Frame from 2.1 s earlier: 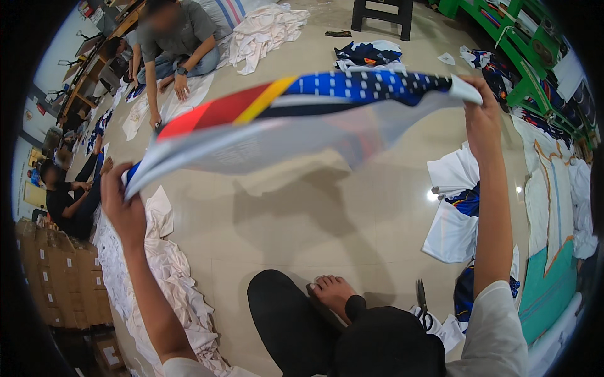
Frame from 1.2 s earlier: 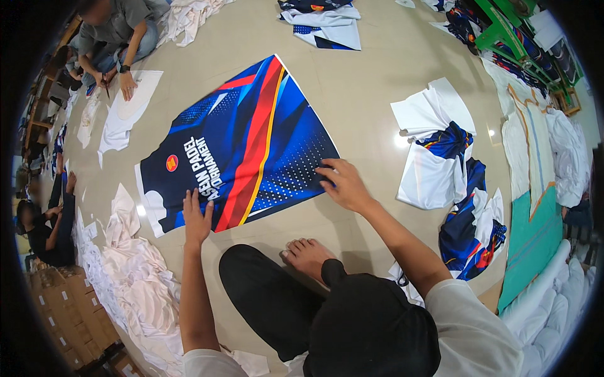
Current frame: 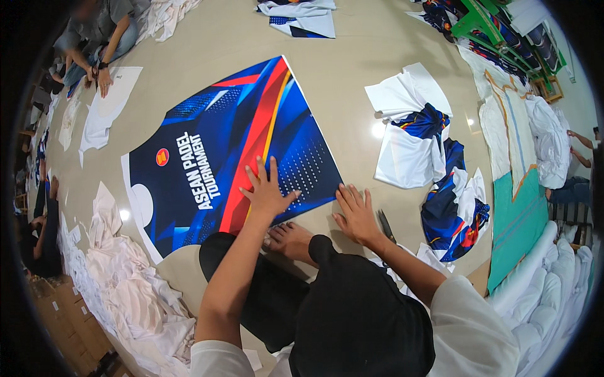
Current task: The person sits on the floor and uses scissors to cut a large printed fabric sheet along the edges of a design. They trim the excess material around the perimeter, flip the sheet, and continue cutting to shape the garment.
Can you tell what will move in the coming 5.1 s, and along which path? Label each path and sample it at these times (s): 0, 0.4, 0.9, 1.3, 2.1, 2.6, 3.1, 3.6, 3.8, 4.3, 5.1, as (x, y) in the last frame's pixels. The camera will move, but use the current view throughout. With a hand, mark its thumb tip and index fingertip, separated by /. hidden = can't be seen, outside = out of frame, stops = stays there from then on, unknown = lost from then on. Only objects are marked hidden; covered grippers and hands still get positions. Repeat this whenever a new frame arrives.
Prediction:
black-handled scissors: (389, 232) (390, 241) (390, 237) (394, 226) (356, 212) stops
left hand: (296, 195)/(270, 158) (316, 204)/(298, 169) (332, 213)/(334, 205) stops
right hand: (337, 215)/(339, 193) (384, 259)/(392, 251) (390, 263)/(391, 257) (380, 248)/(385, 252) (353, 229)/(357, 239) (352, 230)/(355, 239) (351, 229)/(356, 237) (352, 230)/(357, 239) (352, 231)/(358, 240) stops

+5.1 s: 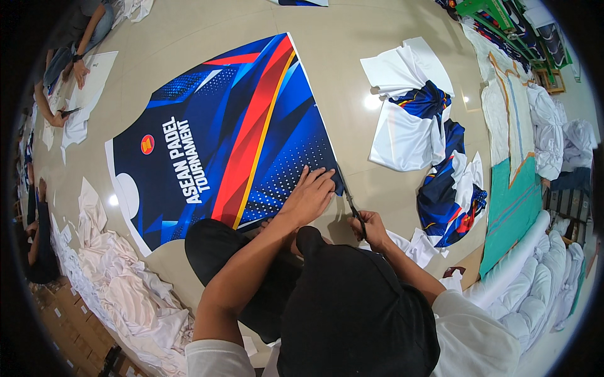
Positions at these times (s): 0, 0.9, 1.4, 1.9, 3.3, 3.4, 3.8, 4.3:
black-handled scissors: (350, 201) (349, 202) (348, 196) (347, 194) (346, 190) stops
right hand: (348, 218)/(352, 225) (347, 221)/(352, 227) (346, 214)/(350, 222) (345, 211)/(349, 218) stops

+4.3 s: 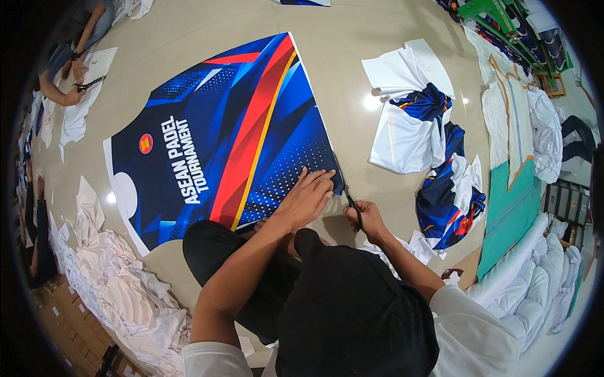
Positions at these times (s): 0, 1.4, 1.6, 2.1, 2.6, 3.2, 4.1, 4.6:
black-handled scissors: (346, 189) (344, 182) (342, 174) (342, 172) (341, 174) (339, 165) (339, 164) (338, 159)
right hand: (344, 210)/(349, 216) (342, 200)/(346, 207) (341, 193)/(345, 200) (340, 193)/(344, 199) (340, 193)/(344, 200) (337, 181)/(342, 190) (337, 179)/(340, 189) (336, 173)/(339, 183)

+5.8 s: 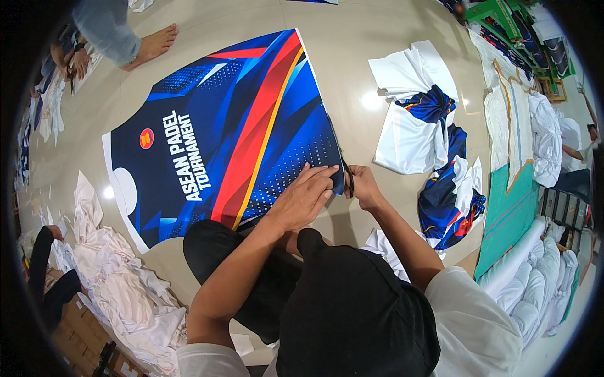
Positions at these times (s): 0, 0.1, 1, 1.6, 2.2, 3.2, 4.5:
black-handled scissors: (342, 158) (342, 158) (340, 151) (352, 174) (357, 173) (376, 201) (341, 155)
left hand: (328, 192)/(327, 189) (328, 192)/(327, 189) (327, 194)/(326, 190) (330, 205)/(328, 198) (318, 180)/(317, 172) (316, 181)/(315, 174) (320, 178)/(320, 173)
right hand: (338, 172)/(342, 181) (338, 172)/(342, 181) (336, 162)/(338, 174) (348, 192)/(351, 199) (352, 194)/(357, 199) (371, 219)/(377, 216) (338, 172)/(341, 182)

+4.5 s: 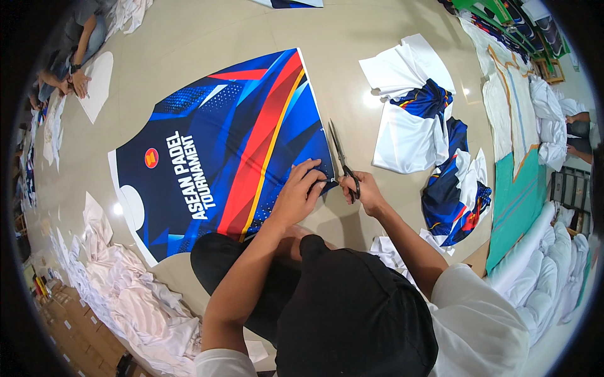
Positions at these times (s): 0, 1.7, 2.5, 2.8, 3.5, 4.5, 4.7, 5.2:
black-handled scissors: (342, 160) (328, 144) (327, 135) (325, 132) (326, 136) (324, 128) (322, 123) (320, 118)
right hand: (340, 178)/(345, 187) (327, 161)/(333, 171) (325, 151)/(332, 162) (324, 149)/(330, 159) (322, 151)/(329, 163) (320, 142)/(325, 154) (318, 137)/(322, 149) (317, 132)/(322, 143)

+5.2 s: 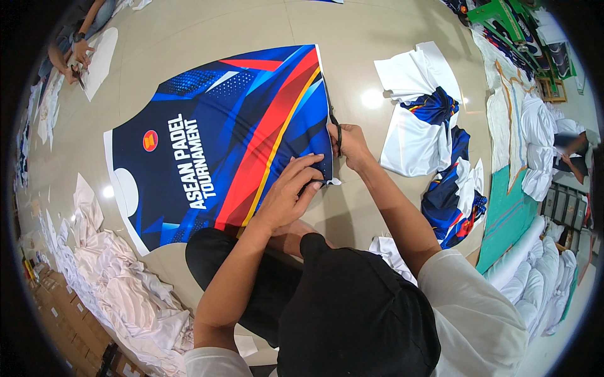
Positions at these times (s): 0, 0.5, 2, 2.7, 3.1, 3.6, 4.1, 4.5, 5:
black-handled scissors: (331, 113) (331, 113) (328, 102) (327, 98) (327, 93) (325, 94) (323, 90) (323, 89) (321, 81)
left hand: (317, 185)/(319, 179) (315, 185)/(316, 180) (311, 186)/(313, 180) (305, 186)/(307, 180) (305, 187)/(306, 181) (302, 187)/(304, 181) (299, 189)/(301, 184) unknown
right hand: (326, 127)/(330, 139) (327, 126)/(332, 139) (323, 116)/(329, 127) (321, 110)/(328, 123) (319, 105)/(326, 118) (319, 109)/(325, 121) (317, 104)/(324, 117) (316, 103)/(322, 114) (315, 96)/(321, 106)

